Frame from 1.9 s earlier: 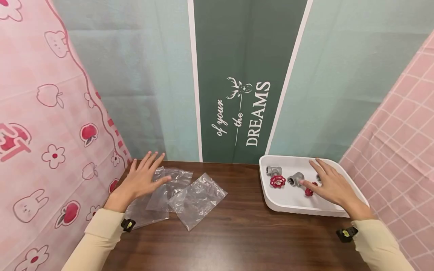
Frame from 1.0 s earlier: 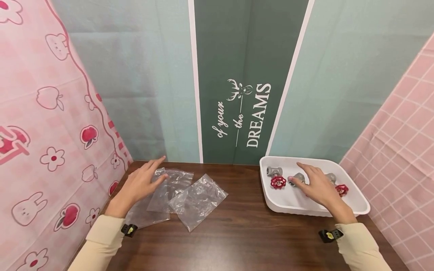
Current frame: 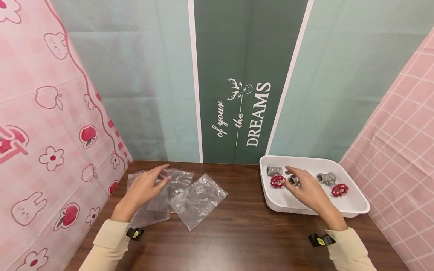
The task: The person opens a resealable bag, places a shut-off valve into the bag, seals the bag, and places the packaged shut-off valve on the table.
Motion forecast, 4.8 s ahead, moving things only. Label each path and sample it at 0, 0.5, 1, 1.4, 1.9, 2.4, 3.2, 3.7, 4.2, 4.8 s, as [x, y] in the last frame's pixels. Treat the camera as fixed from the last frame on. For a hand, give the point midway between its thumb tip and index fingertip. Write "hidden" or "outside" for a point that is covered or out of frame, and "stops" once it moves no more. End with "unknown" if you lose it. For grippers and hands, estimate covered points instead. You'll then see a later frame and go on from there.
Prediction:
left hand: [172, 173] [174, 177] [174, 180] [176, 181] [181, 183] [186, 184] [190, 189] [193, 189] stops
right hand: [291, 176] [283, 180] [271, 182] [262, 183] [254, 187] [244, 192] [233, 199] [230, 199] [228, 195] [230, 190]

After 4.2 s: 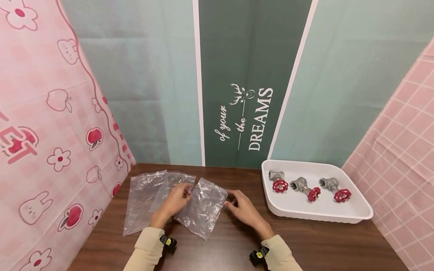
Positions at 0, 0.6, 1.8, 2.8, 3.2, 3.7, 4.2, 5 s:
clear resealable plastic bag: [202, 208] [204, 207] [215, 210] [221, 207] [222, 205] [223, 203] stops
left hand: [194, 193] [196, 195] [205, 189] [212, 190] [214, 189] [214, 186] [211, 186] [227, 186]
right hand: [230, 198] [232, 193] [238, 190] [244, 185] stops

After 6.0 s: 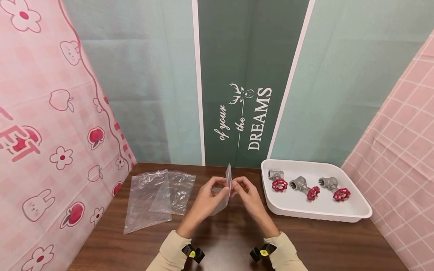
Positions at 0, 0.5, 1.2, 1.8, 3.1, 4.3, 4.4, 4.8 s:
clear resealable plastic bag: [224, 193] [223, 195] [220, 196] [219, 198] [217, 202] stops
left hand: [232, 186] [235, 188] [233, 196] [233, 198] [226, 201] stops
right hand: [236, 185] [234, 188] [236, 191] [235, 194] [239, 191] [240, 194] [240, 194] [243, 188]

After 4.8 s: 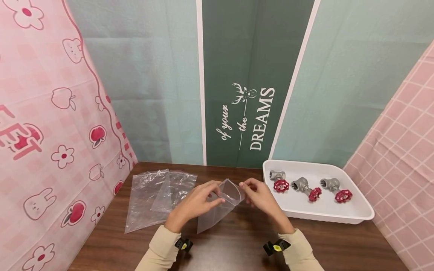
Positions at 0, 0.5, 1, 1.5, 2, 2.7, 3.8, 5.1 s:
right hand: [245, 188] [254, 180] [263, 176] [273, 171] [279, 172] [283, 176] [284, 177] [286, 179]

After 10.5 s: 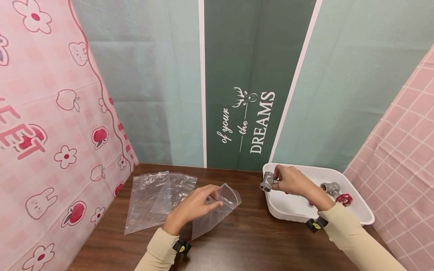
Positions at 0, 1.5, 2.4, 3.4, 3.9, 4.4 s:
metal shut-off valve with red handwheel: [274, 183] [253, 190] [245, 196] [241, 202] [239, 201] [236, 203]
left hand: [224, 204] [229, 204] [230, 206] [233, 210] stops
right hand: [280, 185] [257, 193] [250, 198] [246, 205] [246, 206] [243, 210]

